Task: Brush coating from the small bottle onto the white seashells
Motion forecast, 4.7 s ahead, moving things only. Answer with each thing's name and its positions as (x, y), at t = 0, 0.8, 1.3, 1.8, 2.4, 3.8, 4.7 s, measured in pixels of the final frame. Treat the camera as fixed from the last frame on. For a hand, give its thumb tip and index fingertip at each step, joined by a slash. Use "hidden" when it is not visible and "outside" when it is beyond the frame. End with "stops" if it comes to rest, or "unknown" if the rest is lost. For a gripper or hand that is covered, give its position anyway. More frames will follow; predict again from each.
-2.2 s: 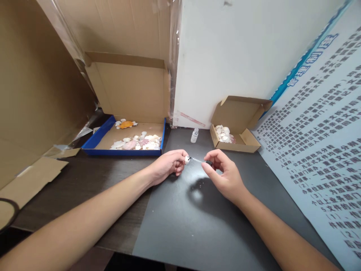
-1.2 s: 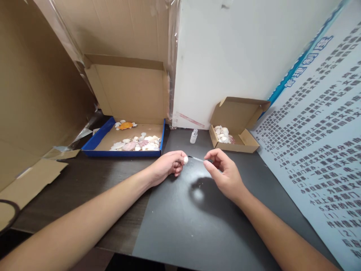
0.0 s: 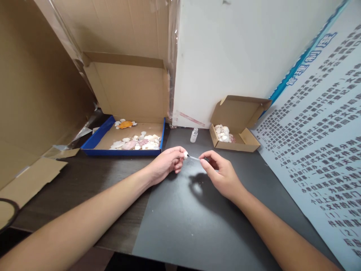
right hand: (202, 161)/(200, 163) (199, 164)/(199, 164) (201, 161)/(201, 162) (203, 161)/(203, 161) (204, 159)/(208, 159) stops

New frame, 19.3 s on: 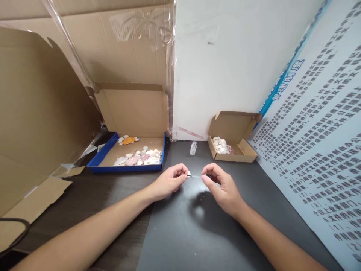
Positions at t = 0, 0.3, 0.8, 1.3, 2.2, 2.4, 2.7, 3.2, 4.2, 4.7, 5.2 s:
small white seashell: (189, 174) (188, 175) (186, 172) (185, 170) (184, 170) (184, 169) (184, 168) (184, 166) (184, 167) stops
left hand: (192, 175)/(188, 177) (191, 175)/(188, 178) (189, 173)/(185, 175) (186, 173)/(184, 173) (184, 172)/(183, 172) (184, 171)/(183, 171) (185, 170)/(183, 170) (184, 169)/(182, 169) (185, 170)/(182, 170) (183, 171)/(182, 171) (183, 172)/(181, 172)
right hand: (202, 176)/(202, 177) (202, 175)/(203, 176) (201, 176)/(207, 175) (203, 173)/(209, 174) (198, 177)/(208, 179) (199, 178)/(207, 179) (198, 177)/(209, 179) (196, 181)/(206, 182) (197, 182)/(208, 183) (199, 179)/(209, 181) (199, 179)/(208, 181)

